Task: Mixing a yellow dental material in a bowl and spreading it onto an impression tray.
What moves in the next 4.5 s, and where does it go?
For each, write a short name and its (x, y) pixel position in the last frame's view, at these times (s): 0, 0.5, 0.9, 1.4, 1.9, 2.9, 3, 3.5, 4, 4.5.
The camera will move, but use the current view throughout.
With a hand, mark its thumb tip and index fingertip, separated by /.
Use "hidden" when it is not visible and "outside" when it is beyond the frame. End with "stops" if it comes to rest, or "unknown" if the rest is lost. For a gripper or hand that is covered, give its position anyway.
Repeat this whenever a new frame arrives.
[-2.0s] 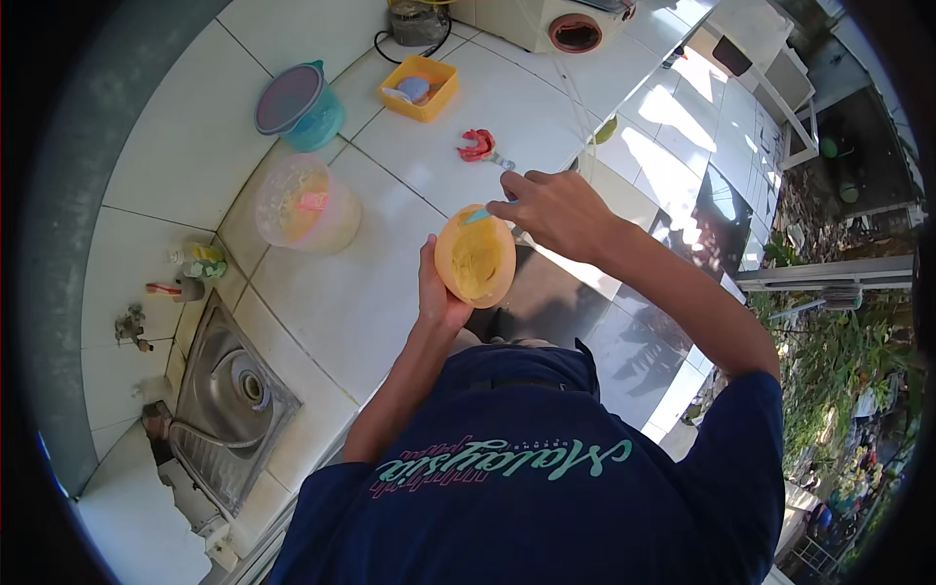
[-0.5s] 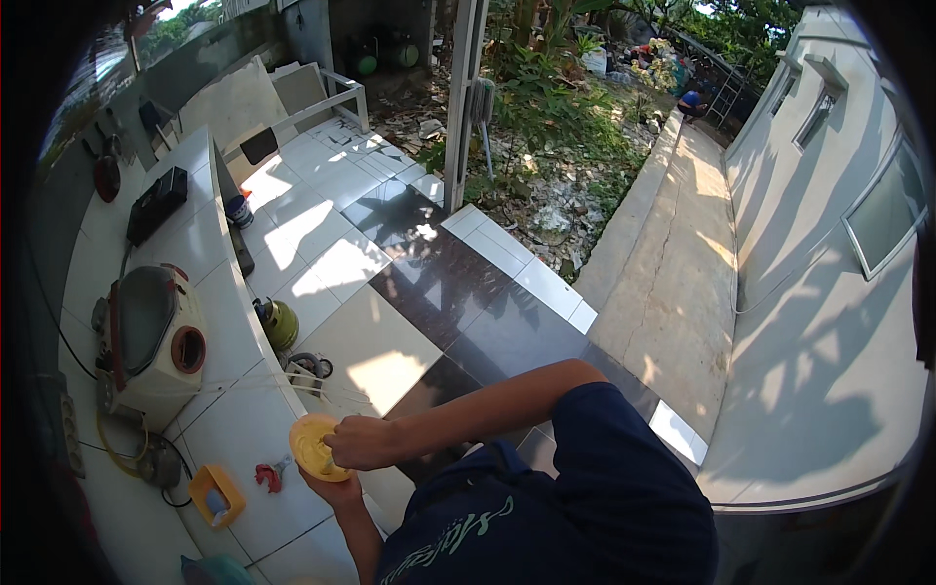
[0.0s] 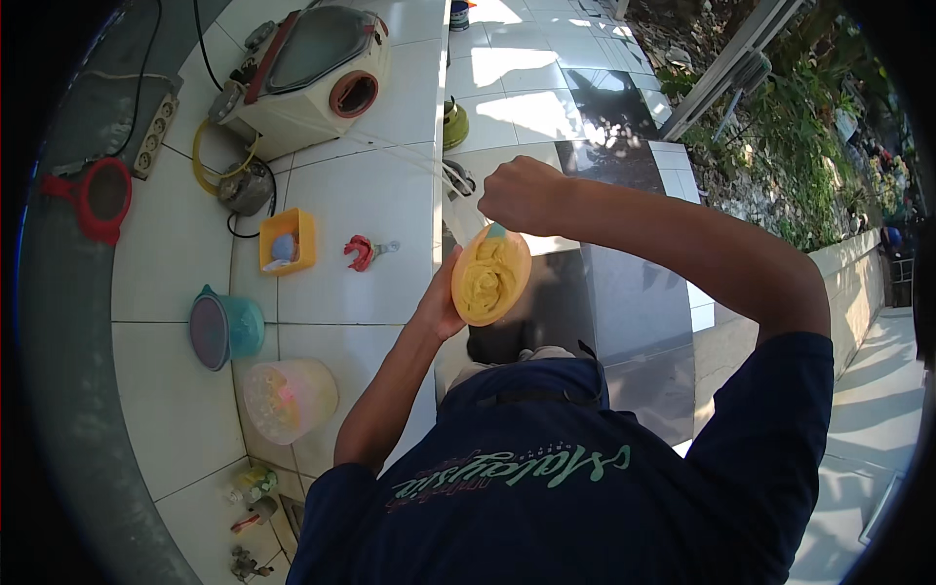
orange mixing bowl: (491, 275) (447, 241) (446, 253) (472, 261) (499, 296) (532, 285) (538, 281) (553, 259) (547, 271) (565, 272)
blue mixing spatula: (496, 231) (463, 221) (479, 243) (503, 250) (525, 289) (553, 309) (553, 312) (578, 286) (602, 267) (620, 264)
left hand: (454, 245)/(492, 248) (394, 245)/(434, 221) (419, 235)/(448, 225) (446, 238)/(475, 226) (478, 270)/(510, 268) (504, 259)/(536, 254) (513, 262)/(540, 254) (529, 237)/(559, 232) (528, 247)/(557, 240) (545, 247)/(573, 245)
right hand: (508, 216)/(517, 213) (499, 247)/(491, 228) (496, 260)/(499, 256) (523, 280)/(525, 267) (544, 312)/(540, 299) (570, 335)/(571, 334) (565, 332)/(566, 328) (599, 311)/(598, 303) (610, 290)/(611, 286) (635, 280)/(633, 275)

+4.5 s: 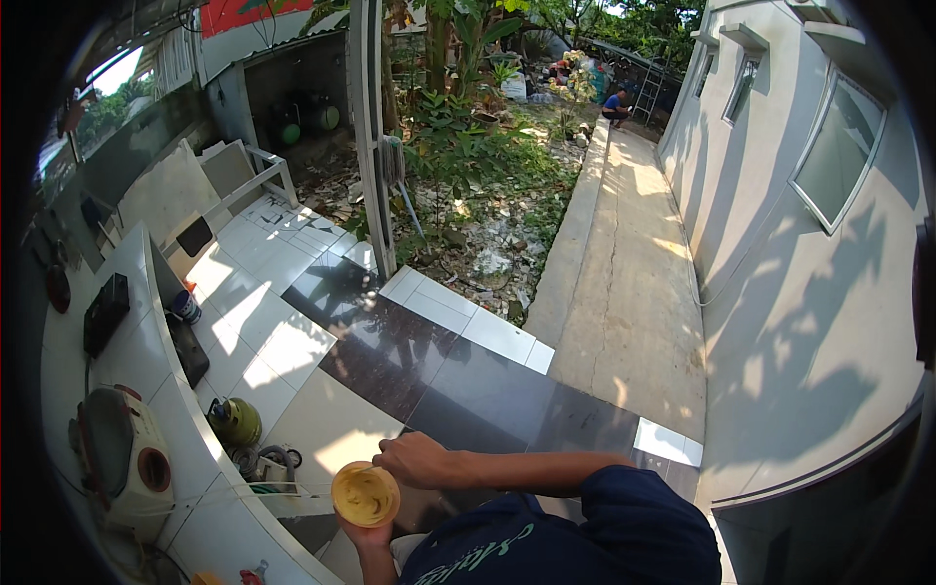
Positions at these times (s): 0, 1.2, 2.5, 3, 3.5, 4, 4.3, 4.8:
orange mixing bowl: (366, 494) (360, 475) (340, 453) (321, 439) (309, 438) (278, 455) (290, 481) (295, 488)
blue mixing spatula: (373, 468) (384, 488) (348, 460) (317, 450) (307, 404) (275, 466) (289, 488) (303, 475)
left hand: (336, 493)/(350, 473) (329, 481)/(342, 458) (312, 466)/(315, 442) (290, 449)/(309, 426) (262, 430)/(293, 416) (248, 461)/(260, 434) (263, 487)/(270, 461) (269, 497)/(276, 468)
right hand: (393, 467)/(391, 463) (403, 494)/(406, 489) (365, 449)/(366, 447) (338, 436)/(343, 429) (318, 381)/(325, 379) (303, 449)/(282, 449) (310, 480)/(301, 472) (325, 476)/(322, 468)

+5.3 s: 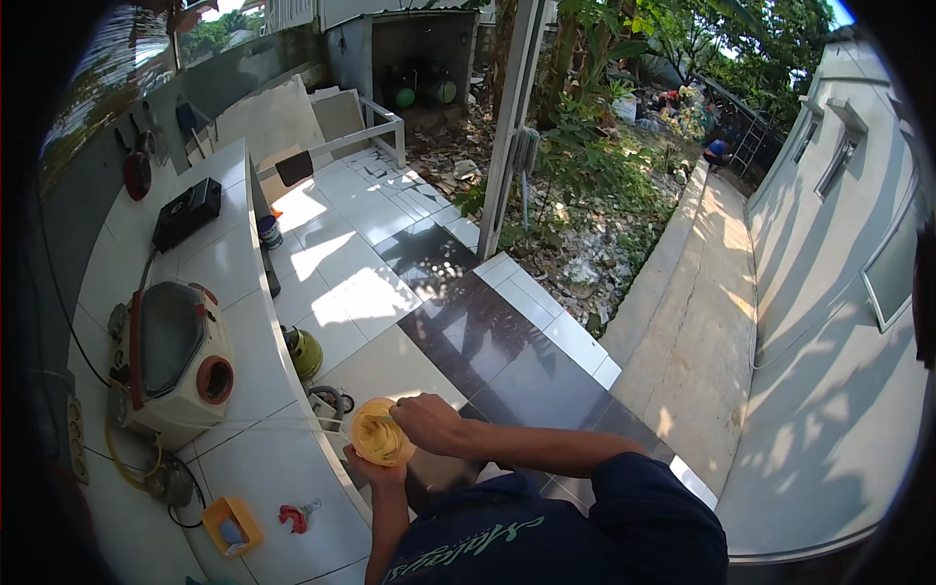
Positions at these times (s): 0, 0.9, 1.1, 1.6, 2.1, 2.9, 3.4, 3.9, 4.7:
orange mixing bowl: (382, 433) (344, 430) (339, 430) (336, 427) (372, 411) (362, 425) (331, 445) (283, 463) (265, 497)
blue mixing spatula: (389, 415) (347, 436) (362, 446) (350, 453) (382, 416) (375, 434) (340, 465) (265, 448) (268, 488)
left hand: (349, 439)/(365, 411) (313, 440)/(329, 410) (313, 439)/(327, 409) (308, 441)/(324, 409) (330, 403)/(363, 387) (316, 433)/(341, 406) (302, 461)/(311, 434) (263, 480)/(264, 453) (270, 533)/(260, 518)
right hand: (408, 427)/(409, 423) (379, 448)/(383, 444) (380, 437)/(385, 434) (373, 445)/(376, 443) (402, 411)/(410, 406) (400, 422)/(398, 418) (364, 450)/(353, 444) (292, 436)/(282, 435) (259, 473)/(258, 476)

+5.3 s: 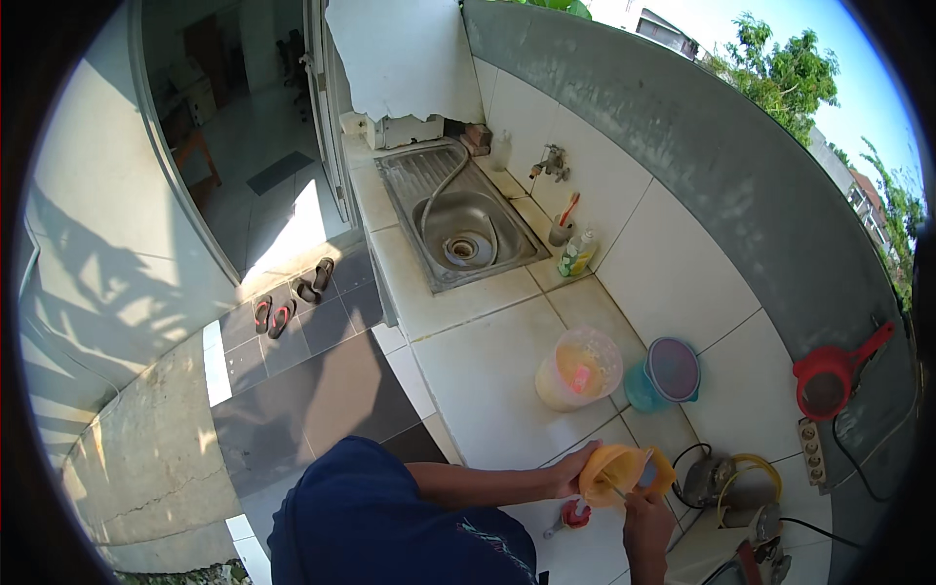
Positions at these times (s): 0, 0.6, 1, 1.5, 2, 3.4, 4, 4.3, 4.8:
orange mixing bowl: (613, 475) (595, 490) (602, 464) (602, 449) (573, 468) (545, 467) (543, 462) (539, 462) (535, 465)
blue mixing spatula: (619, 493) (631, 468) (596, 484) (611, 461) (572, 481) (577, 476) (576, 466) (563, 474) (539, 472)
left hand: (604, 442)/(619, 458) (612, 451)/(613, 478) (597, 425)/(615, 444) (594, 416)/(614, 433) (567, 438)/(589, 448) (541, 436)/(560, 447) (537, 432)/(558, 445) stops
right hand: (631, 505)/(632, 496) (650, 481)/(653, 479) (606, 512)/(609, 507) (613, 495)/(618, 481) (581, 498)/(579, 497) (575, 491)/(575, 497) (574, 481)/(574, 484) (557, 489)/(554, 492) (545, 488)/(535, 489)

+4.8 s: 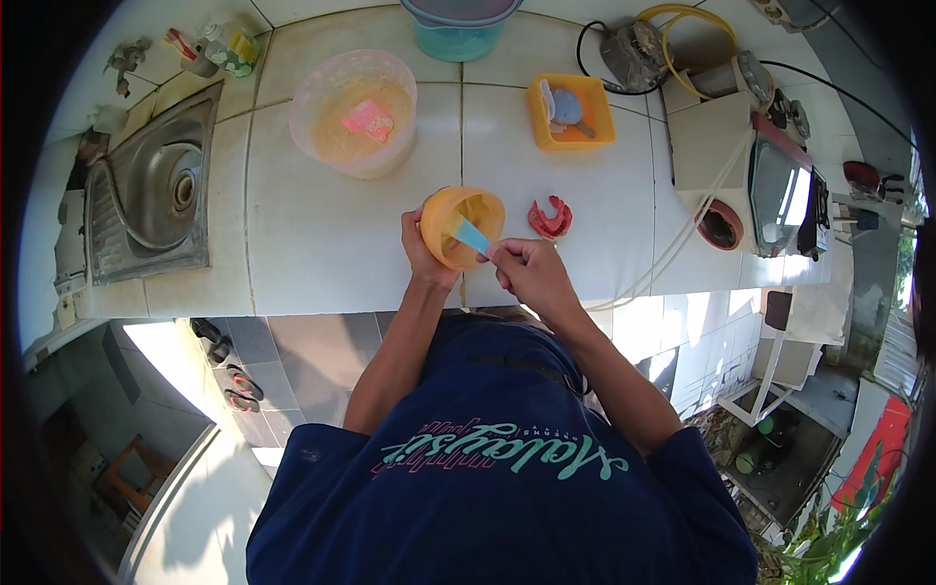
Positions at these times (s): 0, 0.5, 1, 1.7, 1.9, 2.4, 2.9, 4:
orange mixing bowl: (462, 228) (477, 224) (477, 212) (469, 214) (472, 213) (477, 212) (490, 215) (469, 221)
blue mixing spatula: (474, 238) (506, 238) (516, 210) (506, 214) (488, 237) (502, 250) (522, 226) (495, 241)
left hand: (418, 206)/(448, 191) (436, 196)/(475, 182) (430, 190)/(470, 175) (423, 196)/(457, 175) (429, 195)/(464, 176) (428, 196)/(464, 177) (446, 195)/(475, 183) (433, 203)/(463, 189)
right hand: (499, 248)/(492, 256) (536, 254)/(534, 249) (536, 242)/(535, 239) (523, 236)/(527, 235) (532, 247)/(525, 234) (514, 260)/(510, 269) (525, 245)/(526, 258) (516, 241)/(528, 246)

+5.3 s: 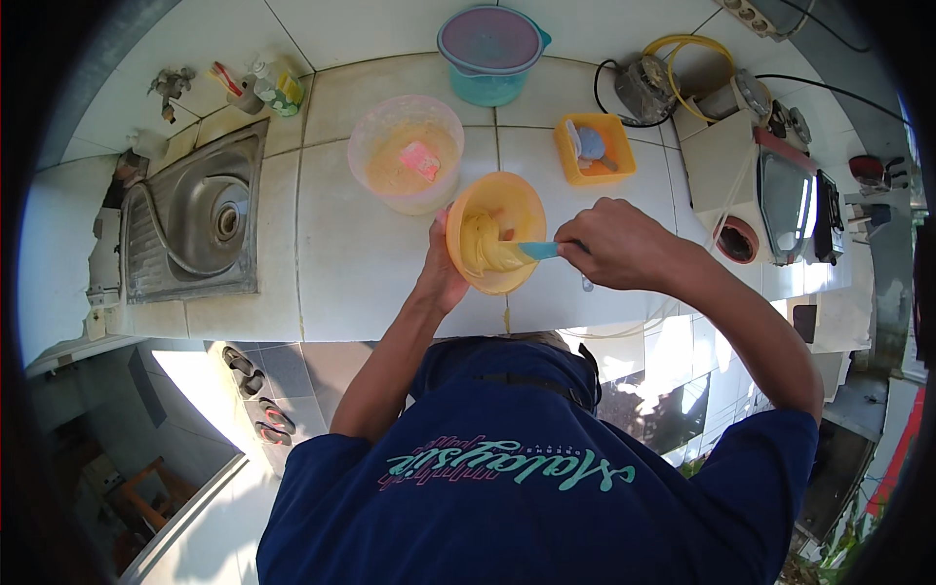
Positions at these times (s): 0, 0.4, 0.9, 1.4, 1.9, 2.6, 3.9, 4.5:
orange mixing bowl: (496, 233) (485, 251) (453, 268) (438, 277) (427, 271) (412, 264) (410, 242) (421, 243)
blue mixing spatula: (537, 250) (510, 255) (502, 287) (485, 290) (474, 280) (459, 268) (460, 250) (434, 232)
left hand: (446, 206)/(490, 196) (438, 227)/(480, 210) (406, 255)/(440, 235) (396, 270)/(426, 250) unknown
right hand: (575, 243)/(586, 252) (519, 253)/(526, 231) (410, 167)/(418, 155) (424, 145)/(438, 148) (413, 139)/(429, 147) (432, 137)/(441, 149) (436, 181)/(431, 171) (463, 237)/(462, 234)

